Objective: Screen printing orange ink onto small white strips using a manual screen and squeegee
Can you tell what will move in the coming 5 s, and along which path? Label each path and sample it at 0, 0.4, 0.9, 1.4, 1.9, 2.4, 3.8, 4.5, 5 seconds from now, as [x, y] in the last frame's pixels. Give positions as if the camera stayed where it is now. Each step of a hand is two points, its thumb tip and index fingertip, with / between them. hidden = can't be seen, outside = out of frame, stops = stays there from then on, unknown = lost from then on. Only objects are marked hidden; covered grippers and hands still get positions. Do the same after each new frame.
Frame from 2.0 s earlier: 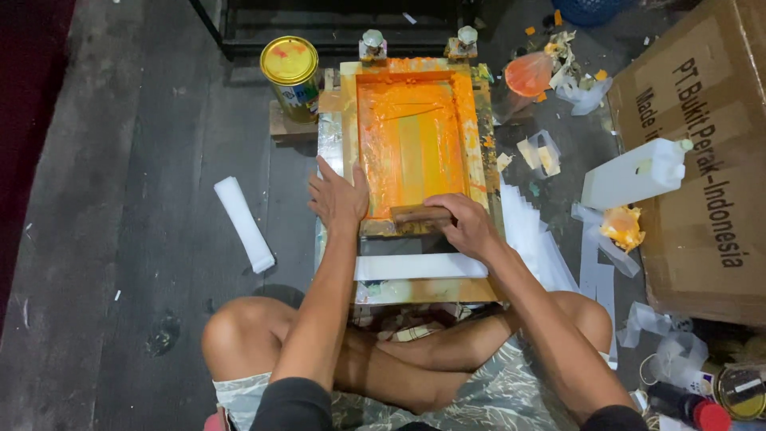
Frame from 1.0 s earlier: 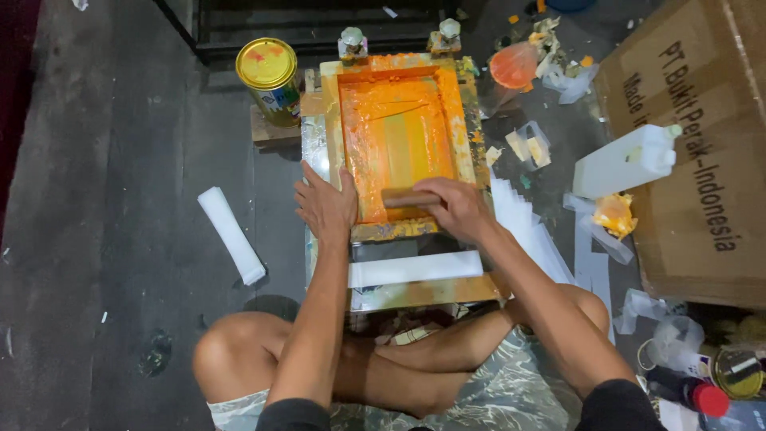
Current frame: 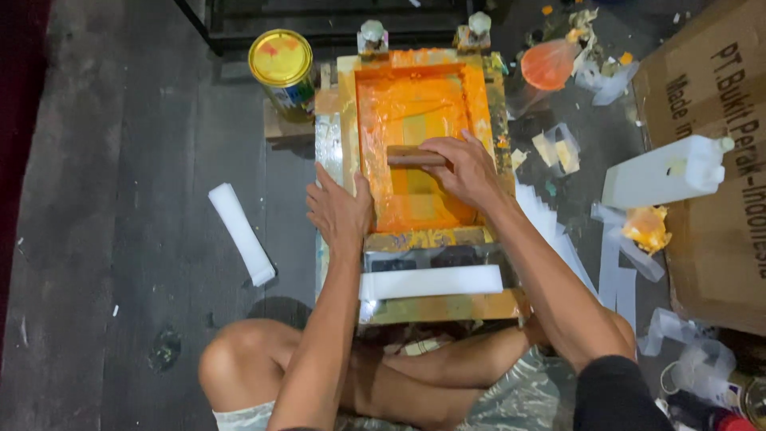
wooden squeegee: [416, 157] [431, 229] [423, 137] [427, 202] [464, 182] [483, 189] stops
wooden printing screen with orange ink: [419, 150] [419, 150] [419, 150] [419, 150] [419, 150] [419, 150] [424, 118] [415, 146] [416, 144]
thin white strip: hidden hidden hidden hidden hidden hidden [423, 248] [455, 237] [251, 223]
left hand: [358, 176]/[317, 168] [359, 175]/[317, 168] [362, 175]/[319, 167] [359, 176]/[316, 167] [362, 193]/[328, 171] [387, 264]/[345, 210] [373, 197]/[334, 158] [377, 253]/[345, 214] [241, 210]/[263, 226]
right hand: [422, 164]/[420, 152] [448, 232]/[435, 219] [428, 146]/[425, 132] [443, 202]/[437, 193] [460, 201]/[473, 198] [484, 202]/[502, 191] [465, 262]/[457, 261] [508, 230]/[501, 218] [286, 238]/[281, 223]

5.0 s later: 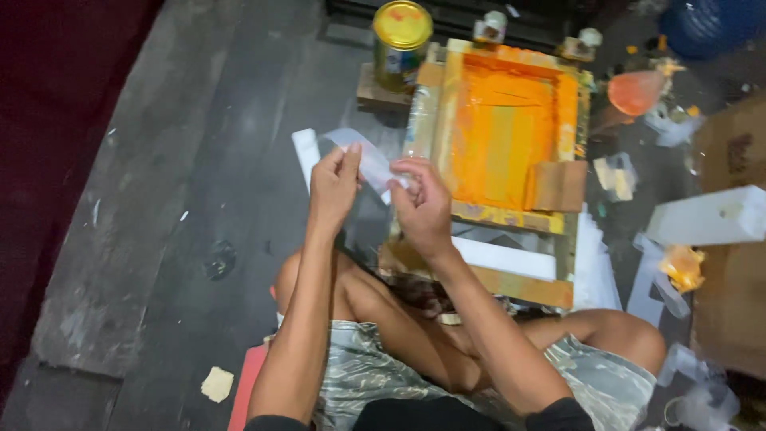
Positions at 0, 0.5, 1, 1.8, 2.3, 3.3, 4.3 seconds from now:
thin white strip: [365, 159] [314, 162] [319, 181] [314, 177] stops
thin white strip: hidden hidden hidden hidden [471, 251] [480, 255] [542, 209]
left hand: [354, 148]/[363, 168] [308, 168]/[310, 175] [310, 192]/[305, 188] [329, 162]/[329, 158] [447, 249]/[452, 229] [456, 251]/[453, 235] [493, 227]/[489, 224]
right hand: [394, 179]/[396, 164] [320, 181]/[324, 168] [332, 197]/[333, 191] [350, 179]/[347, 171] [487, 252]/[491, 239] [484, 252]/[490, 245] [525, 219]/[527, 203]

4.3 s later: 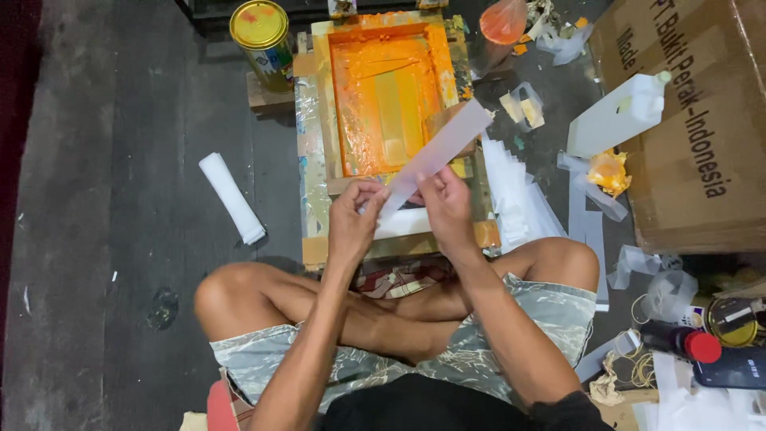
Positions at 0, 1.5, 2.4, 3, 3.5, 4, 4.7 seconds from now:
wooden squeegee: [458, 125] [458, 125] [458, 125] [458, 125] [458, 125] [450, 136] [390, 118]
wooden printing screen with orange ink: [390, 103] [388, 50] [391, 45] [390, 89] [392, 102] stops
thin white strip: [429, 160] [398, 152] [393, 148] [396, 180] hidden hidden hidden
left hand: [388, 192]/[385, 190] [321, 108]/[293, 83] [322, 104]/[293, 79] [338, 174]/[314, 151] [349, 201]/[326, 175] [344, 117]/[322, 118] [339, 117]/[323, 114]
right hand: [417, 175]/[418, 159] [400, 199]/[398, 181] [387, 201]/[393, 181] [405, 209]/[399, 200] [409, 207]/[404, 198] [447, 146]/[467, 141] [401, 127]/[389, 110]

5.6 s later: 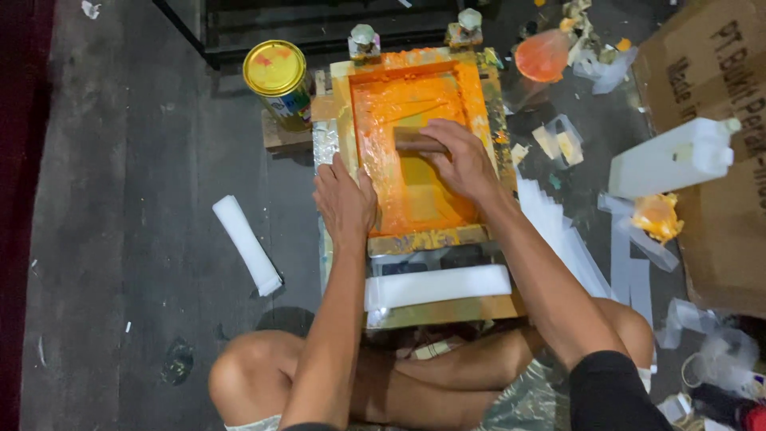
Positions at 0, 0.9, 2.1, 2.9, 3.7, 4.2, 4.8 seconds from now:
wooden squeegee: [424, 140] [437, 254] [428, 266] [419, 214] [404, 132] [419, 231] [407, 148]
left hand: [364, 172]/[338, 158] [366, 175]/[337, 160] [364, 184]/[344, 159] stops
right hand: [426, 151]/[421, 133] [435, 230]/[433, 210] [440, 228]/[429, 216] [431, 199]/[423, 188] [420, 136]/[406, 124] [442, 214]/[424, 199] [427, 149]/[414, 134]

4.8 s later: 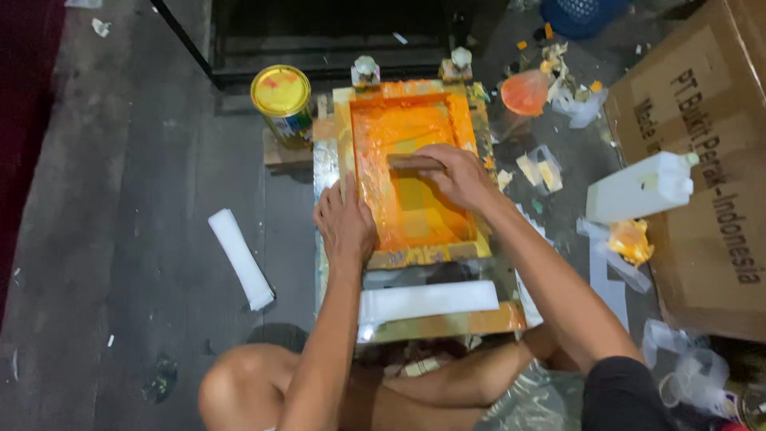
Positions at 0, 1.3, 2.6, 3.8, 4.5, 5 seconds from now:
wooden squeegee: [416, 163] [409, 152] [410, 152] [409, 153] [425, 245] [476, 206]
right hand: [424, 169]/[413, 156] [412, 158]/[401, 146] [409, 160]/[399, 148] [411, 158]/[402, 145] [429, 250]/[420, 239] [466, 218]/[491, 198]

